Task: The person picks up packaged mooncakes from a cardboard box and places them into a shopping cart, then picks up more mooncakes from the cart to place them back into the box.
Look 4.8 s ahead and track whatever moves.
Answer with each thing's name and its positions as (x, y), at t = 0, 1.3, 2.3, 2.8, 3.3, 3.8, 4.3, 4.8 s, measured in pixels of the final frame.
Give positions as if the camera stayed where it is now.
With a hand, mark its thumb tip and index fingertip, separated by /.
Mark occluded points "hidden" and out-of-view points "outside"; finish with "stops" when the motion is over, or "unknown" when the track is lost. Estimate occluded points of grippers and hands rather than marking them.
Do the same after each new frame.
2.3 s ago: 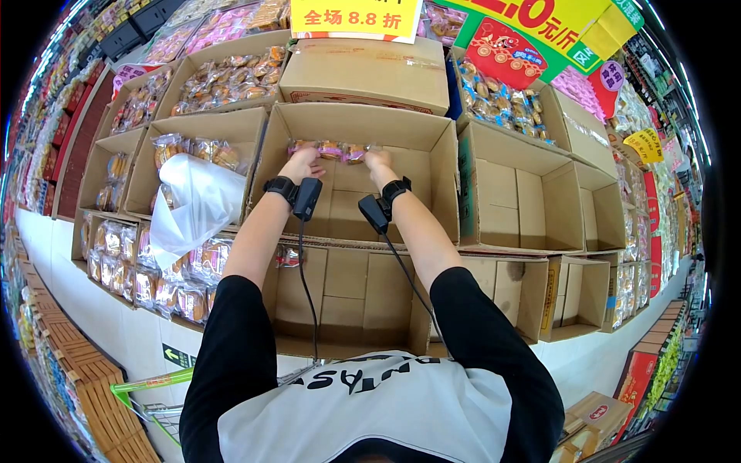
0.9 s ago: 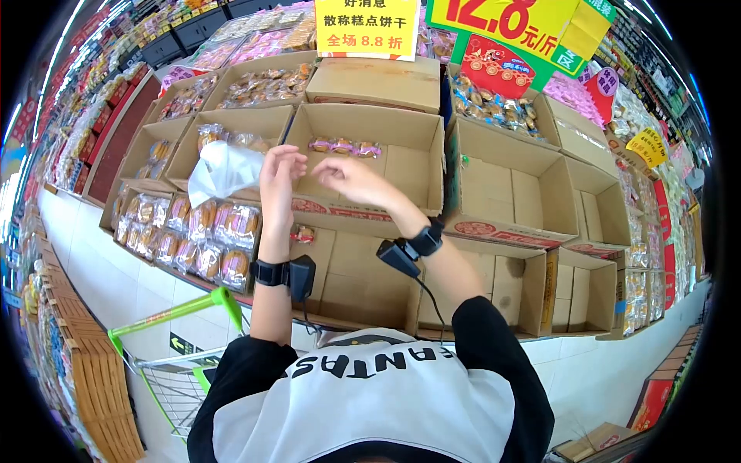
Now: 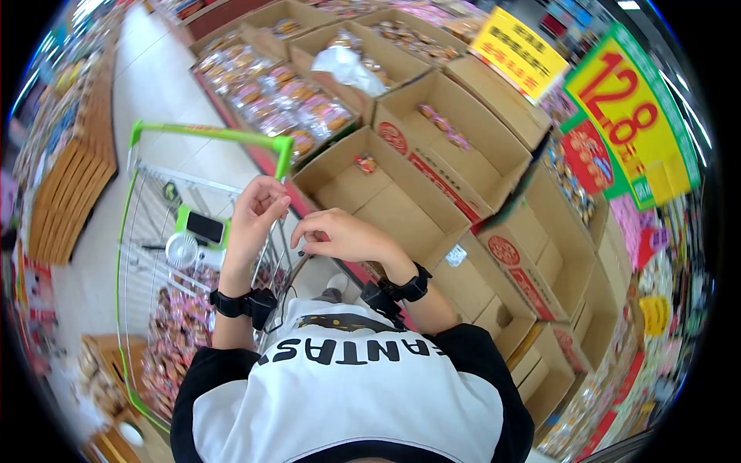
pink-wrapped mooncake: hidden hidden hidden (176, 324) (221, 309) (234, 300) (229, 300) (228, 301)
left hand: (287, 197)/(281, 188) (193, 300)/(197, 299) (221, 295)/(223, 298) (171, 326)/(166, 309) (203, 306)/(220, 283) (225, 313)/(230, 294) (160, 305)/(167, 299) (187, 300)/(187, 296)
right hand: (310, 245)/(301, 242) (246, 307)/(240, 304) (242, 291)/(237, 289) (236, 302)/(229, 297) (221, 289)/(217, 285) (226, 278)/(225, 276) (225, 294)/(218, 284) (227, 295)/(219, 284)

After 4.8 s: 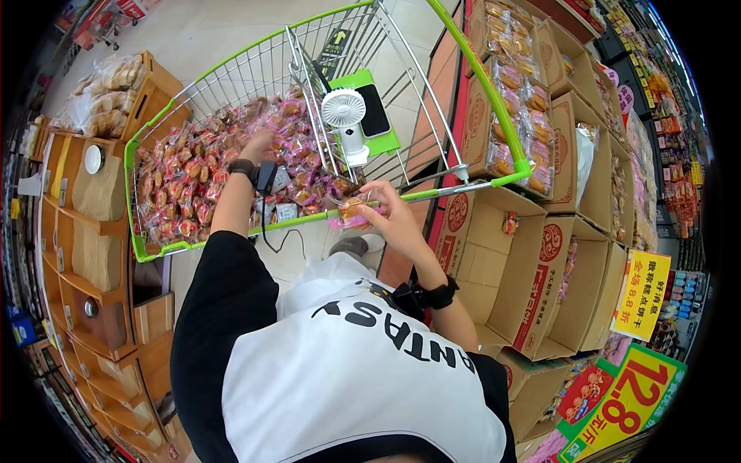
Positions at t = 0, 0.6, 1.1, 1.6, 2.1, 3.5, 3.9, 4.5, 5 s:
pink-wrapped mooncake: (353, 211) (351, 205) (348, 196) (354, 201) (374, 199) (549, 239) (595, 316) (609, 321) (616, 324)
pink-wrapped mooncake: hidden hidden (251, 105) (261, 85) (330, 123) (511, 212) (541, 267) (554, 281) (563, 282)
left hand: (279, 134)/(282, 130) (281, 136)/(283, 135) (242, 99)/(251, 91) (253, 102)/(249, 50) (339, 140)/(332, 85) (507, 224)/(530, 175) (536, 274)/(561, 252) (554, 284)/(569, 270) (560, 286)/(574, 274)
right hand: (361, 207)/(363, 188) (359, 201)/(363, 184) (360, 192)/(364, 174) (367, 195)/(369, 176) (386, 191)/(391, 173) (516, 233)/(553, 217) (578, 303)/(596, 309) (639, 384)/(639, 387) (610, 319)/(611, 326)

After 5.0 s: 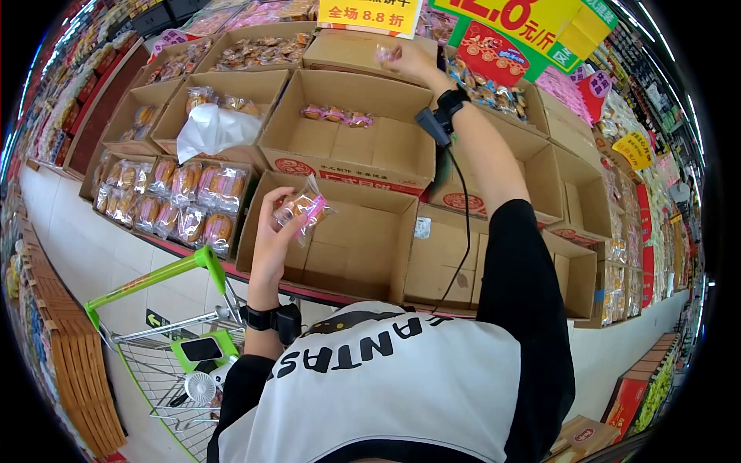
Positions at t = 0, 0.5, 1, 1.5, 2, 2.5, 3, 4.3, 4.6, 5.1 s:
pink-wrapped mooncake: (388, 54) (373, 117) (376, 124) (375, 122) (383, 123) stops
pink-wrapped mooncake: (302, 210) (310, 207) (314, 205) (308, 204) (317, 180) (364, 101) hidden (403, 131) stops
left hand: (305, 215)/(293, 189) (311, 205)/(300, 180) (315, 201)/(304, 177) (311, 199)/(298, 176) (315, 179)/(301, 163) (347, 103)/(344, 97) (380, 138)/(381, 139) (381, 144)/(385, 145) (382, 144)/(385, 146) (378, 139)/(383, 138)
right hand: (383, 63)/(395, 55) (375, 118)/(383, 112) (383, 123)/(387, 115) (382, 122)/(386, 113) (331, 172)/(317, 155) (373, 107)/(372, 90) (404, 109)/(406, 108) (407, 120)/(408, 120) stops

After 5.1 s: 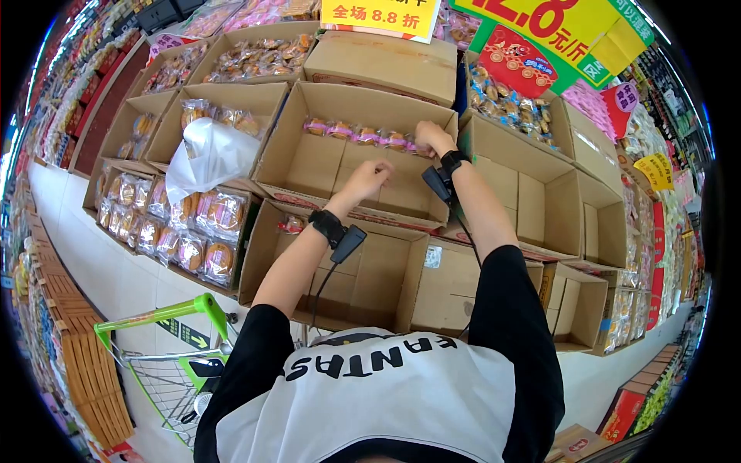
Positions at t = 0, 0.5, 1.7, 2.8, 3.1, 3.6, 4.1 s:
pink-wrapped mooncake: hidden hidden hidden hidden hidden (246, 424) (265, 450)
left hand: (388, 169)/(393, 167) (360, 198)/(364, 185) (209, 442)/(204, 435) (256, 394)/(246, 392) (256, 405)/(246, 406) (243, 425)/(246, 418) (275, 461)/(275, 454)
right hand: (421, 141)/(424, 143) (371, 221)/(352, 202) (270, 436)/(260, 432) (276, 431)/(270, 429) (275, 426)/(269, 424) (273, 419)/(266, 418) (271, 437)/(261, 434)

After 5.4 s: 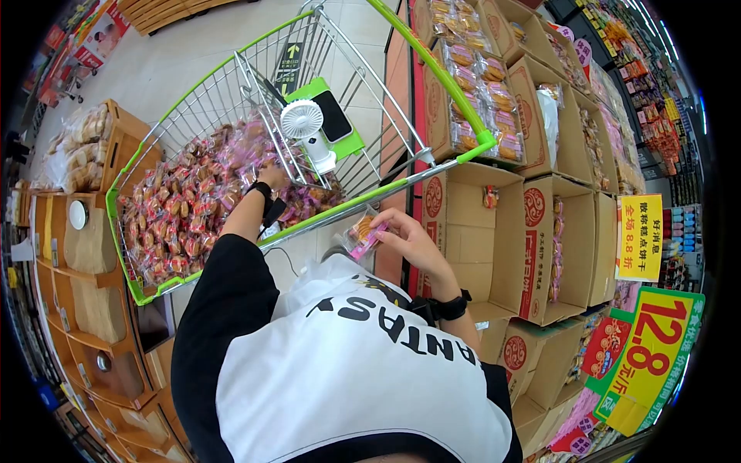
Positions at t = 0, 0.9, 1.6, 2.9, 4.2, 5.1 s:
pink-wrapped mooncake: (366, 234) (350, 238) (374, 185) (560, 284) (577, 245) (549, 231)
pink-wrapped mooncake: hidden (233, 161) (332, 188) (564, 253) (569, 214) (549, 209)
left hand: (288, 180)/(283, 174) (232, 175)/(239, 173) (302, 211)/(314, 204) (550, 257)/(580, 249) (566, 207)/(576, 207) (553, 207)/(556, 209)
right hand: (378, 233)/(373, 225) (366, 238)/(361, 234) (389, 195)/(383, 179) (549, 285)/(573, 282) (580, 250)/(581, 251) (551, 237)/(553, 235)

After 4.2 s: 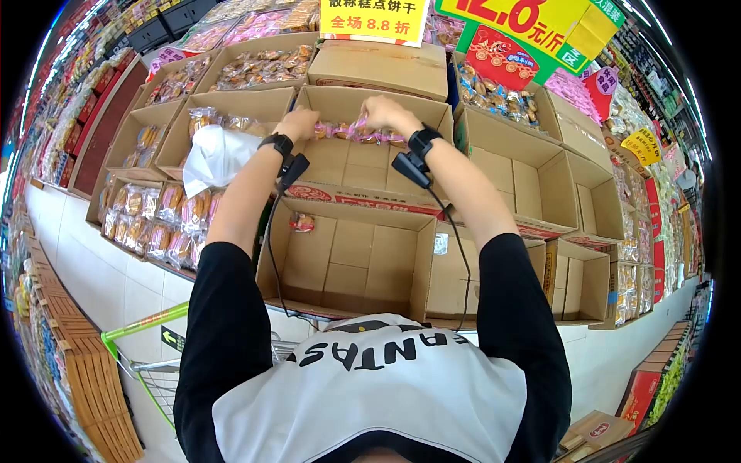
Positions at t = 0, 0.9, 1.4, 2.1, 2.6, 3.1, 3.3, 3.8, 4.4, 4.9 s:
pink-wrapped mooncake: (360, 128) (345, 150) (346, 160) (344, 153) stops
pink-wrapped mooncake: (323, 130) (320, 147) (322, 147) (321, 150) (322, 149) (322, 149) stops
left hand: (315, 135)/(316, 116) (317, 142)/(321, 134) (317, 140)/(324, 128) (321, 156)/(327, 150) (323, 153)/(328, 142) (320, 151)/(327, 141) (319, 152)/(328, 142) (320, 113)/(322, 107) (313, 247)/(321, 232) (287, 337)/(288, 325)
right hand: (365, 126)/(368, 121) (351, 148)/(351, 143) (347, 146)/(347, 140) (358, 169)/(355, 159) (349, 165)/(339, 152) (343, 165)/(340, 151) (343, 165)/(338, 151) (346, 153)/(343, 145) (342, 277)/(326, 259) (307, 355)/(291, 346)

